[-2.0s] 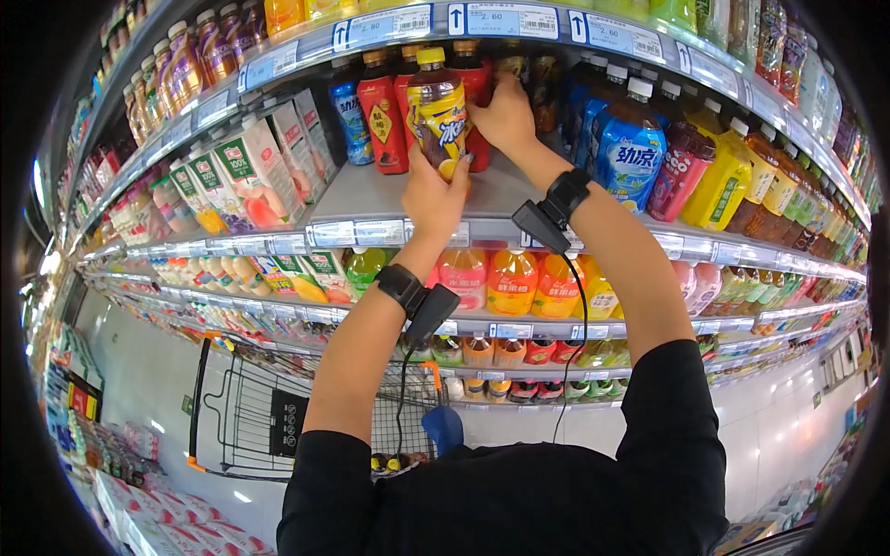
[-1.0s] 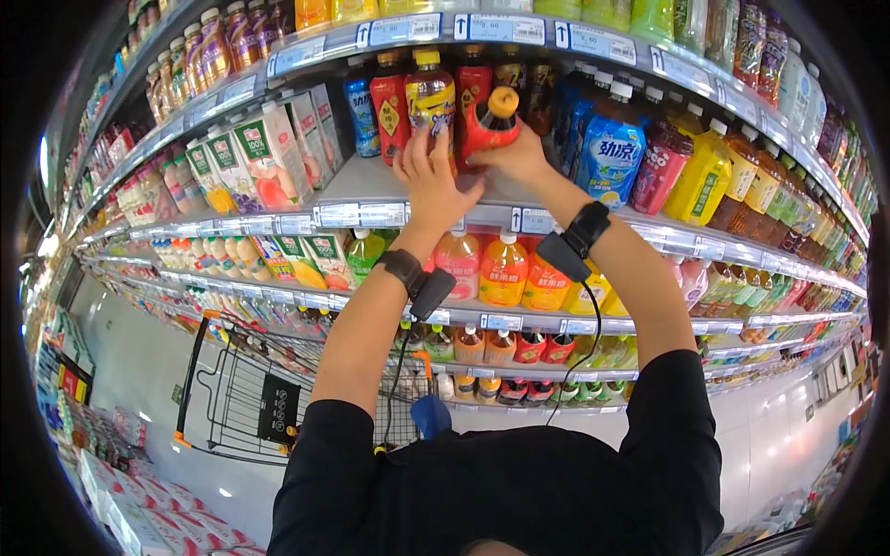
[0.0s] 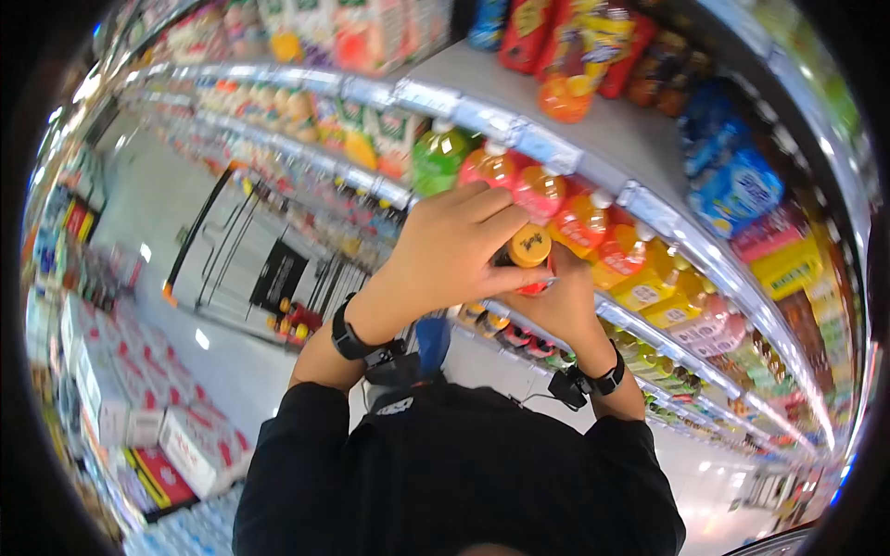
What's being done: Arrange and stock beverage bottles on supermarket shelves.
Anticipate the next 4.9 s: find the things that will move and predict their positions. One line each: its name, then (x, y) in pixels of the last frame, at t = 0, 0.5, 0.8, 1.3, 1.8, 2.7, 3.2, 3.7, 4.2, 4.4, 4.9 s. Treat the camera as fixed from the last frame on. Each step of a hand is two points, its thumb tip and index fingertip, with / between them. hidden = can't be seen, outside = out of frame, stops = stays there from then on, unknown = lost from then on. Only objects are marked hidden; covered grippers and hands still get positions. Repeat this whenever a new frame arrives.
red plum drink bottle: (530, 261) (399, 293) (392, 321) (395, 350) hidden hidden hidden (408, 368) stops
yellow-label iced tea bottle: (584, 56) (584, 56) (584, 56) (584, 56) (584, 56) (584, 56) (584, 56) (584, 56) (585, 34) (574, 31) (564, 26)
left hand: (534, 277)/(525, 220) (402, 299)/(396, 277) (394, 328)/(395, 311) (394, 355)/(399, 336) (395, 362)/(399, 350) (391, 369)/(398, 358) (396, 375)/(404, 375) (413, 278)/(419, 274) (566, 89)/(545, 50) (594, 76)/(561, 38) (595, 83)/(572, 52)
right hand: (501, 290)/(526, 240) (395, 315)/(399, 286) (382, 333)/(391, 305) (395, 361)/(402, 348) (401, 368)/(404, 362) (397, 371)/(397, 355) (395, 365)/(391, 351) (424, 225)/(416, 208) (576, 112)/(623, 83) (571, 115)/(618, 85) (577, 115)/(612, 89)

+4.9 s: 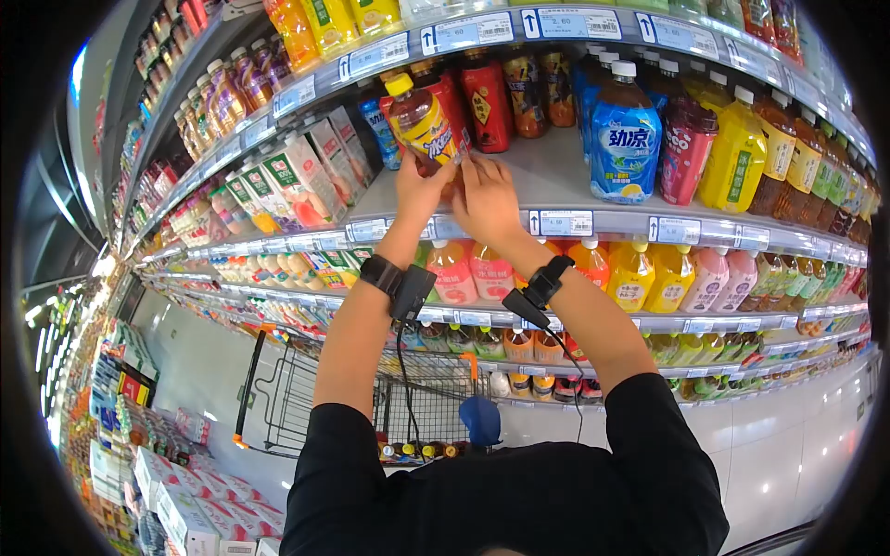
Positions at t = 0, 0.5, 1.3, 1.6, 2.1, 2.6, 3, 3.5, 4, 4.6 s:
yellow-label iced tea bottle: (423, 129) (365, 216) (439, 407) (392, 418) (358, 417) (365, 429) (356, 428) (358, 428) hidden hidden
left hand: (455, 161)/(433, 148) (365, 214)/(376, 193) (447, 418)/(440, 394) (392, 426)/(387, 407) (349, 432)/(344, 419) (349, 429)/(347, 427) (347, 430)/(350, 425) (355, 435)/(355, 421) (363, 432)/(362, 423) (356, 281)/(353, 275)
right hand: (454, 194)/(467, 158) (467, 234)/(457, 204) (437, 413)/(429, 389) (387, 422)/(383, 400) (357, 413)/(364, 406) (369, 430)/(372, 421) (358, 432)/(363, 422) (356, 432)/(361, 421) (368, 431)/(375, 422) (384, 294)/(380, 286)

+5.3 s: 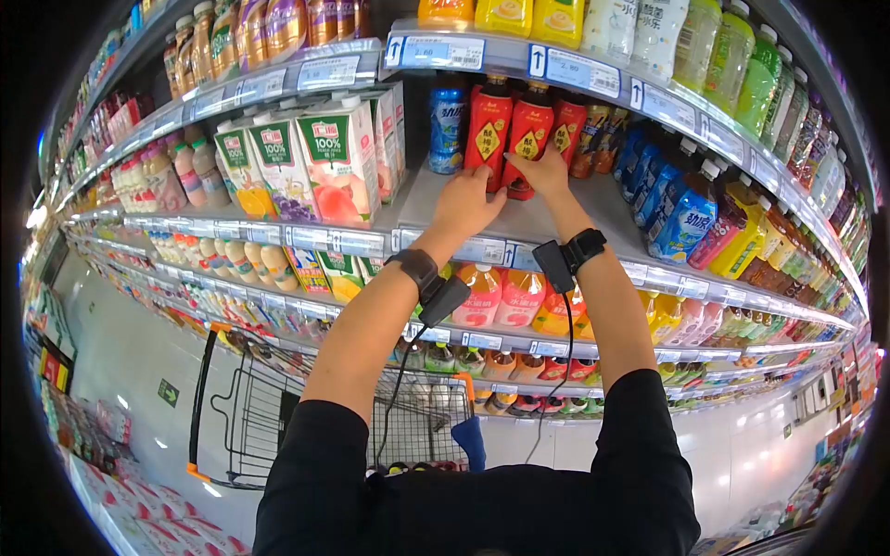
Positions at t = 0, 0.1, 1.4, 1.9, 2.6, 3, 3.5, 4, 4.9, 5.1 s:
red plum drink bottle: (528, 139) (529, 140) (423, 268) (414, 309) (427, 331) (426, 321) (402, 411) (370, 447) (348, 456) (349, 455)
left hand: (500, 191)/(487, 177) (501, 191)/(489, 176) (423, 258)/(432, 245) (400, 286)/(415, 285) (410, 303)/(418, 305) (442, 354)/(417, 320) (412, 433)/(392, 402) (381, 455)/(370, 443) (344, 456)/(348, 457) (345, 459)/(350, 454)
right hand: (507, 156)/(537, 143) (507, 158)/(537, 144) (410, 418)/(386, 405) (371, 450)/(354, 443) (389, 457)/(374, 453) (425, 391)/(414, 352) (394, 409)/(396, 395) (359, 449)/(359, 430) (350, 456)/(352, 446) (352, 458)/(355, 450)

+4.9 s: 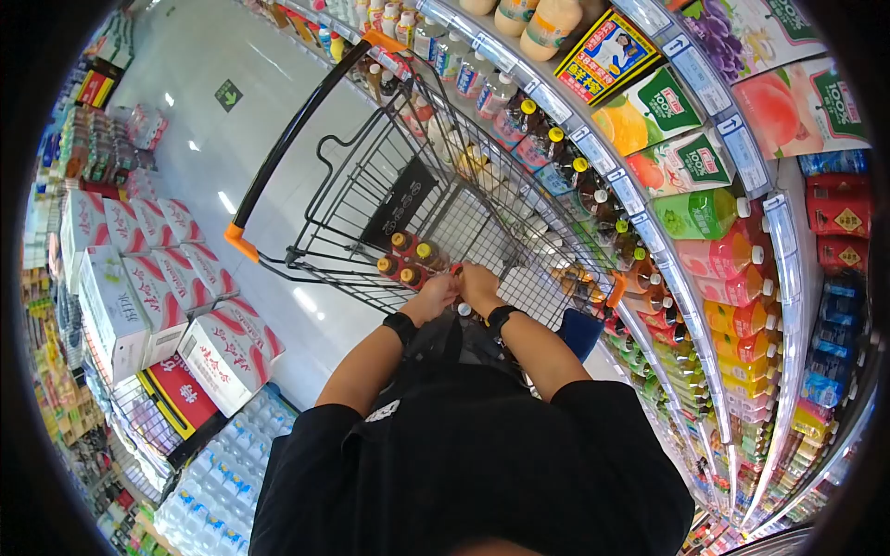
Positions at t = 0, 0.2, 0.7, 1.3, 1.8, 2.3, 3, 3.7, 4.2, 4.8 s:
red plum drink bottle: (841, 217) (841, 217) (841, 217) (841, 217) (841, 217) (841, 217) (854, 216) (859, 295) (835, 366) (707, 402)
left hand: (453, 280)/(457, 282) (450, 280)/(456, 274) (452, 284)/(454, 263) (497, 271)/(494, 259) (660, 294)/(672, 288) (831, 265)/(840, 240) (831, 223)/(830, 182) (832, 296)/(850, 274) (829, 332)/(853, 331) (680, 409)/(693, 373)
right hand: (459, 282)/(466, 269) (455, 282)/(463, 273) (451, 278)/(460, 260) (513, 307)/(518, 297) (655, 319)/(663, 310) (829, 314)/(839, 309) (832, 285)/(850, 282) (847, 327)/(865, 331) (831, 398)/(841, 407) (730, 405)/(737, 405)

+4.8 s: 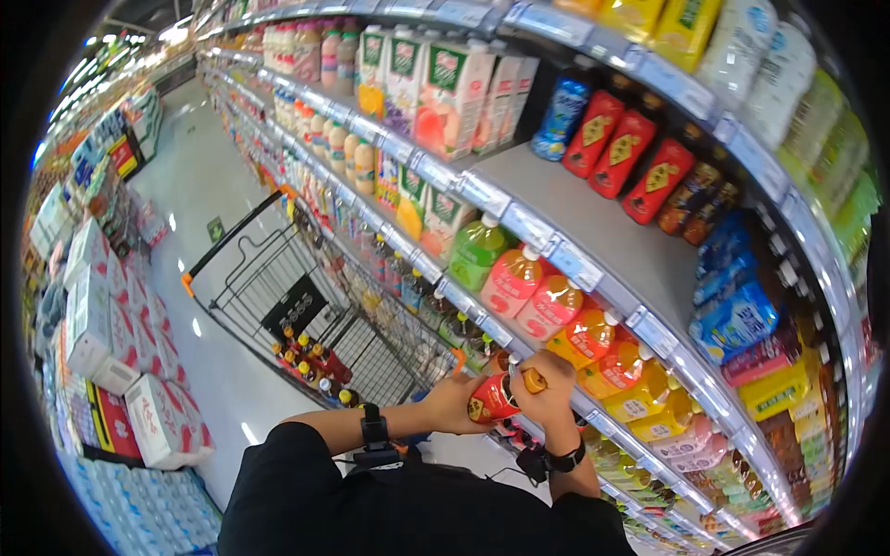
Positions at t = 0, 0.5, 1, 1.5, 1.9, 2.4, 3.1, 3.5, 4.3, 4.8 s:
red plum drink bottle: (501, 395) (400, 382) (350, 358) (341, 368) (337, 364) (340, 373) stops
left hand: (490, 425)/(490, 379) (389, 403)/(388, 375) (346, 371)/(350, 350) (339, 376)/(340, 370) (329, 360)/(331, 360) (109, 259)/(119, 281) unknown
right hand: (511, 375)/(521, 370) (402, 361)/(409, 355) (345, 360)/(352, 346) (341, 374)/(351, 365) (337, 373)/(345, 361) (374, 399)/(380, 390) (417, 461)/(422, 455) (414, 436)/(418, 430) (430, 348)/(427, 329) (618, 198)/(621, 184)

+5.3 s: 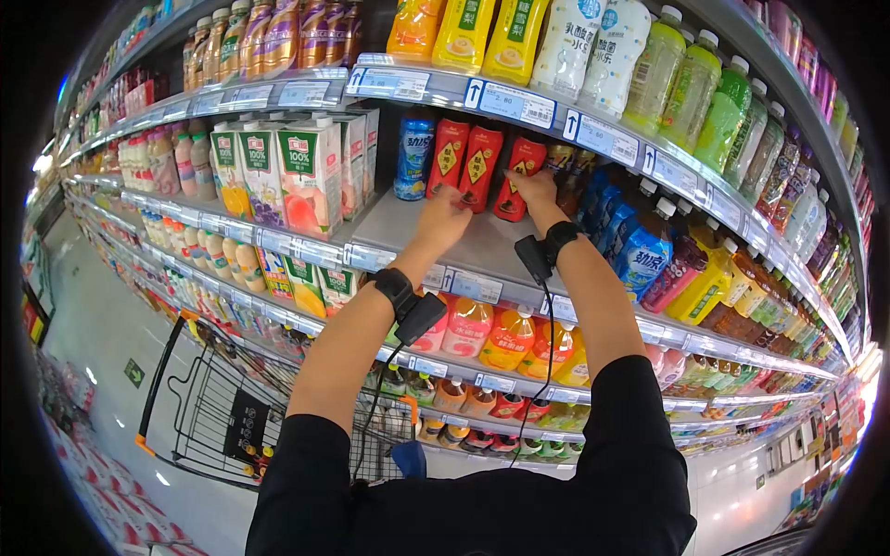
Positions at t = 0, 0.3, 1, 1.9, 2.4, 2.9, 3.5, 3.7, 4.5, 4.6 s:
red plum drink bottle: (519, 177) (520, 177) (510, 232) (427, 456) (336, 504) (326, 496) (325, 454) (329, 461) (335, 466) (335, 466)
left hand: (464, 210)/(456, 195) (457, 209)/(450, 194) (518, 271)/(492, 206) (428, 482)/(425, 442) (345, 522)/(335, 491) (336, 510)/(325, 481) (336, 474)/(316, 446) (339, 476)/(324, 450) (336, 469)/(337, 464) (335, 469)/(336, 463)
right hand: (505, 174)/(536, 174) (506, 173)/(531, 173) (500, 257)/(522, 210) (420, 452)/(414, 422) (326, 499)/(323, 480) (317, 494)/(307, 477) (321, 455)/(322, 442) (331, 459)/(331, 450) (333, 468)/(339, 460) (334, 469)/(340, 461)

